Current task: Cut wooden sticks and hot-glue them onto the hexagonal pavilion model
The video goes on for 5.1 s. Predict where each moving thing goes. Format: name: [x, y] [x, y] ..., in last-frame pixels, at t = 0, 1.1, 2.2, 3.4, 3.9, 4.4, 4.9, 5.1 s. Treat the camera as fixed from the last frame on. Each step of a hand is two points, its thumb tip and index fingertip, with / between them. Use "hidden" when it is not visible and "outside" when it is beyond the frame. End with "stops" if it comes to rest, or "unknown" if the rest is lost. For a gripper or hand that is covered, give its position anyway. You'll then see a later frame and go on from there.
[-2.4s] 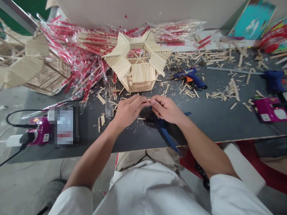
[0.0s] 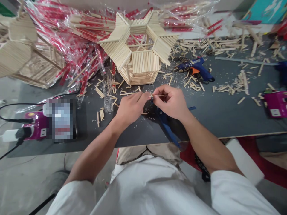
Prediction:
short wooden stick: [157, 96] [162, 99] [153, 95] hidden [162, 59] [161, 61] [161, 64] [160, 74]
left hand: [147, 98]/[148, 98] [150, 103]/[153, 98] [153, 96]/[152, 95] [166, 80]/[164, 85] [167, 67]/[169, 74] [163, 69]/[165, 74] [163, 69]/[167, 72] [160, 73]/[166, 71]
right hand: [153, 97]/[154, 97] [162, 99]/[164, 98] [158, 100]/[161, 98] [184, 48]/[188, 59] [161, 54]/[162, 54] [164, 59]/[162, 56] [161, 59]/[161, 56] [162, 59]/[161, 56]

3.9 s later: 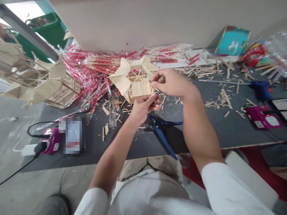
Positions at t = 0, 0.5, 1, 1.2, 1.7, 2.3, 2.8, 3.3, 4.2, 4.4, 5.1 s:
short wooden stick: [153, 88] [153, 89] [153, 91] [153, 97] [153, 93] [155, 97] [155, 111] [150, 112] stops
left hand: [158, 93]/[160, 98] [155, 94]/[157, 97] [155, 94]/[158, 96] [153, 97]/[157, 96] [153, 96]/[156, 96] [155, 95]/[157, 96] [154, 113]/[156, 116] [147, 113]/[152, 112] [149, 113]/[154, 112] [148, 113]/[154, 112] [148, 114]/[154, 110]
right hand: [153, 85]/[153, 84] [155, 88]/[153, 86] [153, 88]/[153, 86] [154, 88]/[153, 86] [153, 88]/[153, 86] [154, 89]/[152, 85] [157, 109]/[156, 109] [152, 112]/[152, 111] [153, 111]/[153, 111] stops

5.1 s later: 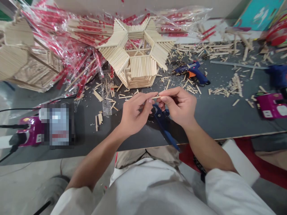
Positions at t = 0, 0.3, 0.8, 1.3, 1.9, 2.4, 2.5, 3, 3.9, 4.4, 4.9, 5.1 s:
short wooden stick: [156, 97] [156, 98] [158, 105] [159, 117] [156, 99] [157, 99] [157, 99] [149, 94] [149, 93] [152, 97] stops
blue-handled cutting pliers: [164, 122] [164, 122] [164, 122] [164, 122] [164, 122] [164, 122] [164, 122] [164, 122] [166, 114] [163, 111] [162, 112] [160, 115]
left hand: [152, 100]/[158, 95] [152, 100]/[157, 97] [150, 100]/[154, 94] [149, 107]/[165, 104] [145, 100]/[150, 98] [148, 101]/[152, 97] [148, 101]/[152, 97] [144, 98]/[147, 95] [145, 98]/[148, 94] [148, 101]/[151, 97] [147, 102]/[151, 98] [147, 102]/[150, 99]
right hand: [160, 96]/[159, 95] [162, 97]/[161, 96] [162, 96]/[159, 98] [156, 105]/[153, 104] [164, 101]/[166, 99] [166, 99]/[168, 100] [165, 100]/[168, 99] [169, 109]/[170, 94] [165, 123]/[162, 117] [161, 121]/[159, 113] [158, 125]/[159, 112] [156, 126]/[160, 111]

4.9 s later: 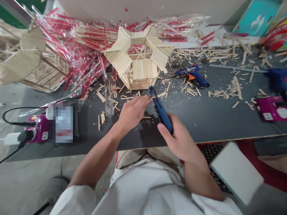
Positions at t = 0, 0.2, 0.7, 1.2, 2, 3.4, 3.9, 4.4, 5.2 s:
blue-handled cutting pliers: [162, 112] [159, 114] [161, 113] [162, 112] [161, 113] [158, 109] [161, 110] [168, 115] [168, 116]
left hand: [148, 102]/[151, 99] [147, 102]/[151, 100] [148, 103]/[152, 100] [148, 103]/[153, 101] [149, 104]/[153, 101] [147, 101]/[151, 102] [148, 103]/[152, 102] [148, 103]/[151, 103] [151, 97]/[150, 95]
right hand: [158, 124]/[159, 113] [156, 126]/[160, 111] [159, 125]/[158, 114] [161, 125]/[157, 118] [159, 126]/[157, 119] [161, 118]/[158, 124] [162, 120]/[162, 125] [170, 123]/[182, 116] [149, 95]/[152, 93]

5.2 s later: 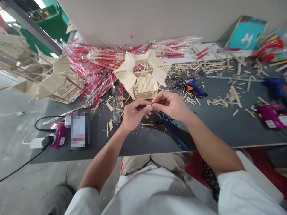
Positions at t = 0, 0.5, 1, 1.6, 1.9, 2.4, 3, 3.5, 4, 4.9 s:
short wooden stick: [151, 106] [155, 100] [157, 95] [159, 89] [160, 86] [160, 87] [159, 84] [158, 86] [158, 86] [147, 69]
left hand: [153, 107]/[152, 105] [155, 104]/[153, 98] [161, 93]/[158, 86] [157, 92]/[159, 88] [158, 90]/[159, 84] [158, 89]/[158, 87] [155, 90]/[159, 81] [156, 90]/[156, 86] [158, 92]/[158, 85] [149, 72]/[153, 71]
right hand: [151, 106]/[154, 104] [155, 104]/[156, 99] [158, 91]/[159, 93] [159, 87]/[161, 92] [160, 87]/[161, 92] [160, 85]/[163, 94] [158, 85]/[162, 94] [159, 85]/[162, 94] [159, 85]/[163, 95] [188, 91]/[196, 87]

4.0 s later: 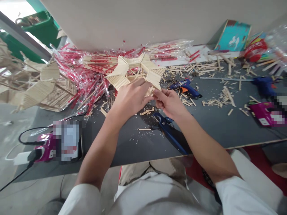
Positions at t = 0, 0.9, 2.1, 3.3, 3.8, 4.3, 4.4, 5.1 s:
short wooden stick: [152, 90] [140, 73] hidden hidden hidden hidden hidden hidden
blue hot glue gun with orange trigger: [187, 87] [186, 86] [169, 45] [164, 48] [165, 48] stops
left hand: [152, 96]/[152, 89] [141, 77]/[146, 75] [146, 96]/[147, 91] [146, 102]/[150, 88] [146, 101]/[149, 89] [145, 101]/[148, 89] [145, 101]/[148, 90] [143, 98]/[142, 82]
right hand: [153, 89]/[158, 99] [183, 92]/[191, 88] [172, 58]/[169, 38] [172, 57]/[162, 45] [167, 57]/[161, 44] [168, 57]/[162, 46] [168, 57]/[162, 46] [170, 56]/[162, 46]

